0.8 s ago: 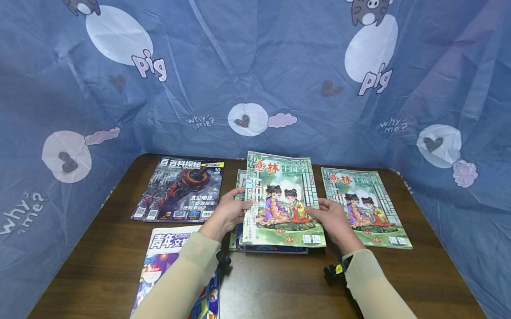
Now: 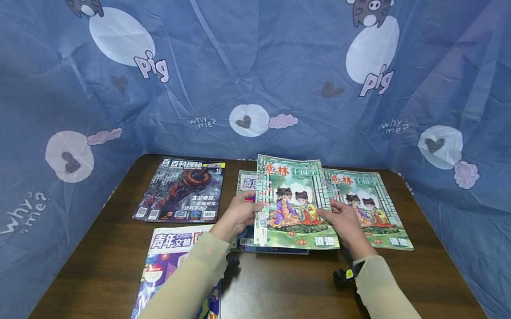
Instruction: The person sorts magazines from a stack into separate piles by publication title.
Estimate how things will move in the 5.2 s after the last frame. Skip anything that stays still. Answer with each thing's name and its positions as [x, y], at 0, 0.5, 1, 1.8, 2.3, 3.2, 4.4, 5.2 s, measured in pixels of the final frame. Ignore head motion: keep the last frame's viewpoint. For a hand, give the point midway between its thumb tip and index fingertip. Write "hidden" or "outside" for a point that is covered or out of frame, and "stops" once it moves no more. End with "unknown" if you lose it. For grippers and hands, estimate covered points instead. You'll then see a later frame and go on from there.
green illustrated Yilin magazine: [295, 201] [304, 204] [313, 206] [334, 208] [345, 210] [360, 212] [373, 211] [371, 210]
left hand: [259, 196] [269, 198] [277, 199] [297, 199] [307, 199] [322, 205] [330, 207] [331, 211]

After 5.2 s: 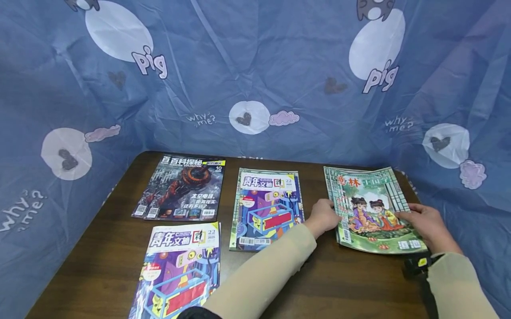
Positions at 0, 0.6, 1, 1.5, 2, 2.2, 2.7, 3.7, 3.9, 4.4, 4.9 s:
left hand: [332, 210] [331, 212] [330, 214] [326, 215] [324, 206] [321, 201] [307, 194] [263, 189] [252, 190] [233, 194] [226, 198]
right hand: [390, 206] [392, 207] [391, 207] [393, 210] [395, 206] [392, 203] [381, 197] [339, 192] [329, 193] [319, 193] [310, 201]

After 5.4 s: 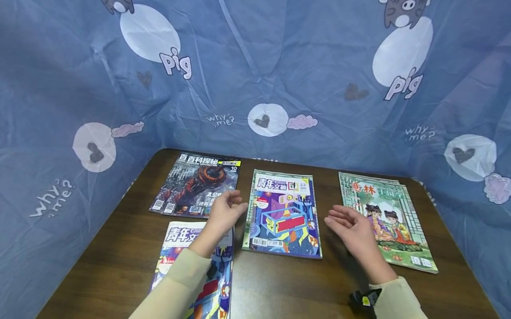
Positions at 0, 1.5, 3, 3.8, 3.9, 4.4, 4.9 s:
left hand: [242, 197] [251, 176] [254, 178] [260, 181] stops
right hand: [323, 209] [320, 222] [312, 229] stops

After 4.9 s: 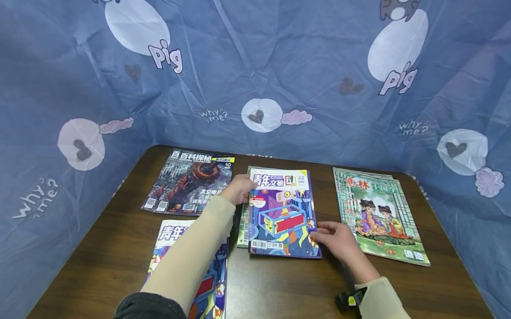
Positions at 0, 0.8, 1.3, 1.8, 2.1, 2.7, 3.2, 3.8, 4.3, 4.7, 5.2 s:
purple Youth Digest magazine: [283, 213] [284, 215] [273, 220] [256, 229] [241, 239] [224, 254] [210, 263] [201, 270] [200, 272] [199, 273] [202, 276]
left hand: [256, 181] [256, 182] [246, 185] [232, 190] [220, 198] [203, 212] [193, 220] [184, 228] [183, 230] [179, 233] [174, 212]
right hand: [309, 225] [306, 233] [296, 239] [283, 251] [271, 261] [254, 276] [238, 285] [230, 293] [230, 298] [235, 298] [241, 276]

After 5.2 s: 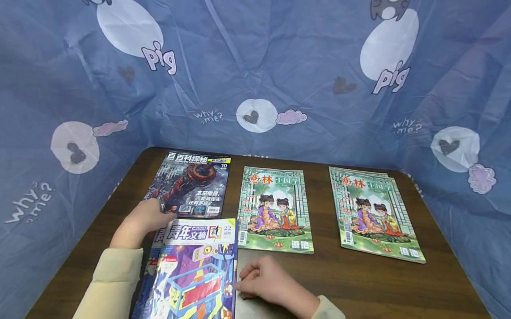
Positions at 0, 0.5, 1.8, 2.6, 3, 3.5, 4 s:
left hand: [170, 214] [194, 190] [243, 175] [235, 187] [235, 189] [237, 192] [240, 193]
right hand: [237, 277] [255, 232] [310, 190] [317, 194] [314, 196] [308, 199] [302, 202]

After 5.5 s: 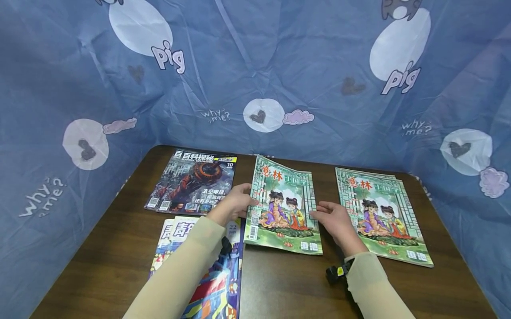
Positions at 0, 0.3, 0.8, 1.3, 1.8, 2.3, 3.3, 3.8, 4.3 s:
green illustrated Yilin magazine: [283, 206] [285, 203] [299, 205] [321, 208] [348, 213] [368, 214] [390, 219] stops
left hand: [254, 192] [255, 190] [267, 193] [287, 196] [312, 201] [330, 203] [342, 210] [341, 211] unknown
right hand: [310, 204] [310, 203] [323, 203] [345, 206] [371, 211] [390, 213] [410, 217] stops

